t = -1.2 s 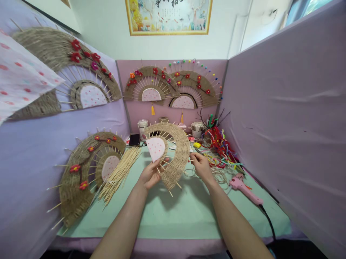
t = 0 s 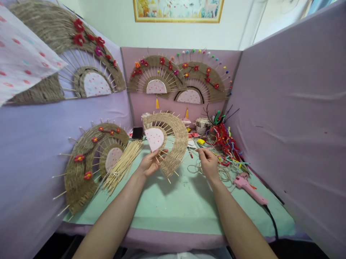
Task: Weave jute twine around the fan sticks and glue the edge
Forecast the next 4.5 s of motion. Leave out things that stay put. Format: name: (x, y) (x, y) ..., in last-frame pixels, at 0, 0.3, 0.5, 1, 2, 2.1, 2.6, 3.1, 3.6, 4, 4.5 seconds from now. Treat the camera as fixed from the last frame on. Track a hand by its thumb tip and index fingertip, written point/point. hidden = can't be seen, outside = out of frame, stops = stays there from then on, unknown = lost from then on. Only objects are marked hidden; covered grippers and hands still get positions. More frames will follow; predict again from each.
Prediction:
undecorated woven jute fan: (177, 132) (177, 134) (179, 133) (181, 136) (185, 144) (186, 146) (186, 151) (175, 166) (174, 171) (174, 174) (180, 178)
loose jute twine strand: (196, 165) (196, 166) (195, 166) (195, 166) (198, 165) (198, 165) (200, 165) (195, 162) (197, 161) (198, 163) (204, 168)
left hand: (160, 150)/(164, 148) (159, 150)/(163, 147) (160, 151)/(165, 148) (161, 153)/(165, 150) (158, 155)/(162, 153) (158, 156)/(163, 154) (156, 158)/(161, 156) (146, 160)/(150, 162) (144, 163)/(150, 161) (143, 164)/(152, 160) (147, 167)/(155, 165)

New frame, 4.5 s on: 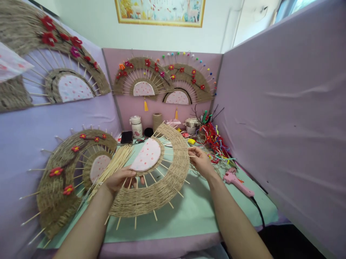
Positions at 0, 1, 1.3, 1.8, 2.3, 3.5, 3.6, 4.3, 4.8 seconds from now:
undecorated woven jute fan: (172, 181) (164, 197) (164, 205) (172, 212) (172, 210) (176, 222) (176, 223) (179, 224) (182, 226)
left hand: (137, 174)/(145, 171) (139, 171)/(141, 170) (143, 174)/(144, 173) (141, 182)/(148, 180) (140, 183)/(146, 180) (144, 191)/(153, 187) (144, 191)/(153, 187) (146, 191)/(154, 188) (150, 193)/(158, 189)
right hand: (188, 152)/(187, 151) (188, 153)/(185, 154) (191, 155)/(188, 156) (188, 155)/(188, 157) (186, 149)/(187, 151) (188, 155)/(187, 159) (187, 155)/(185, 158) (187, 152)/(186, 155) (188, 151)/(186, 152)

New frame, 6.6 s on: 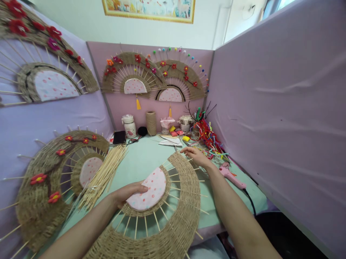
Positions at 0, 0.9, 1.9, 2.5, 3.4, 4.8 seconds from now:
undecorated woven jute fan: (180, 222) (179, 197) (162, 147) (178, 173) (173, 172) (165, 156)
loose jute twine strand: (194, 164) (197, 169) hidden (173, 120) (188, 150) (186, 162)
left hand: (148, 189)/(154, 185) (144, 180)/(149, 177) (125, 152)/(134, 146) (141, 166)/(146, 160) (135, 167)/(143, 161) (129, 162)/(127, 154)

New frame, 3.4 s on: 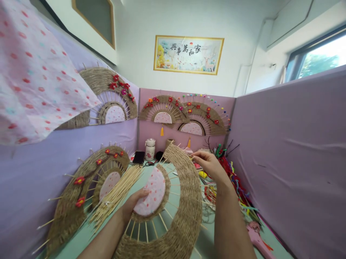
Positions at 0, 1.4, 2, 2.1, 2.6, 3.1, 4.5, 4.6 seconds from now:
undecorated woven jute fan: (187, 210) (180, 188) (175, 182) (175, 181) (176, 178) (177, 174) (174, 168) (174, 167)
loose jute twine strand: (207, 189) (203, 202) (203, 203) (203, 203) (202, 204) (204, 206) (208, 206) (207, 206)
left hand: (151, 192)/(158, 187) (146, 184)/(145, 176) (144, 181)/(145, 175) (144, 181)/(146, 175) (144, 181)/(147, 176) (149, 181)/(150, 175) (154, 188)/(156, 186) (154, 188)/(155, 186)
right hand: (193, 156)/(190, 157) (195, 150)/(185, 158) (191, 153)/(185, 158) (190, 153)/(184, 160) (185, 156)/(184, 164) (192, 168)/(189, 168) (198, 172)/(193, 176) (198, 172)/(194, 175)

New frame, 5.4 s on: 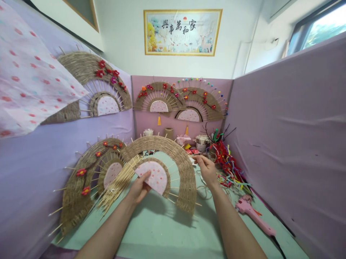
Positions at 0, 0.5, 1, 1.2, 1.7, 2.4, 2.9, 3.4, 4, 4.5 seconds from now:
undecorated woven jute fan: (165, 146) (161, 145) (164, 134) (165, 140) (161, 140) (158, 140) (160, 135) (158, 136) (164, 139) (164, 148)
loose jute twine strand: (203, 187) (202, 188) (206, 188) (209, 191) (206, 188) (204, 189) (205, 188) (204, 188) (207, 189) (203, 189)
left hand: (152, 172)/(153, 169) (150, 171)/(150, 166) (156, 159)/(154, 153) (158, 163)/(156, 158) (154, 163)/(152, 158) (152, 163)/(149, 158) (153, 157)/(152, 153) (154, 157)/(152, 153) (156, 157)/(155, 153) (152, 160)/(151, 156)
right hand: (197, 157)/(192, 159) (194, 159)/(192, 161) (205, 157)/(202, 157) (210, 159)/(204, 159) (204, 161)/(199, 164) (201, 165)/(200, 171) (208, 162)/(201, 165) (199, 167)/(196, 166) (200, 167)/(197, 170) (193, 172)/(194, 174)

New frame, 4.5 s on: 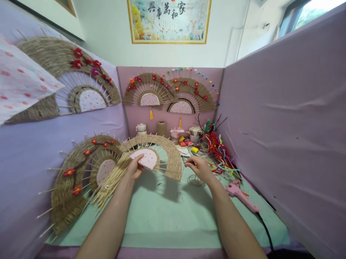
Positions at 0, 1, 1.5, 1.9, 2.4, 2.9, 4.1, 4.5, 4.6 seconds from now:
undecorated woven jute fan: (157, 142) (164, 147) (155, 158) (168, 148) (174, 150) (166, 148) (169, 164) (170, 169) (171, 170)
loose jute twine strand: (195, 178) (195, 176) (196, 169) (187, 184) (184, 185) (188, 178) stops
left hand: (144, 155)/(143, 151) (141, 155)/(147, 153) (138, 157)/(144, 157) (145, 156)/(152, 156) (149, 158)/(153, 155) (142, 156)/(144, 153) (141, 163)/(146, 160) (142, 165)/(146, 162) (142, 166)/(147, 163)
right hand: (185, 163)/(187, 165) (180, 159)/(182, 164) (180, 123)/(182, 128) (181, 161)/(182, 156) (180, 166)/(182, 171) (182, 166)/(183, 170) (181, 168)/(182, 171) (185, 165)/(184, 165) (186, 164)/(185, 164)

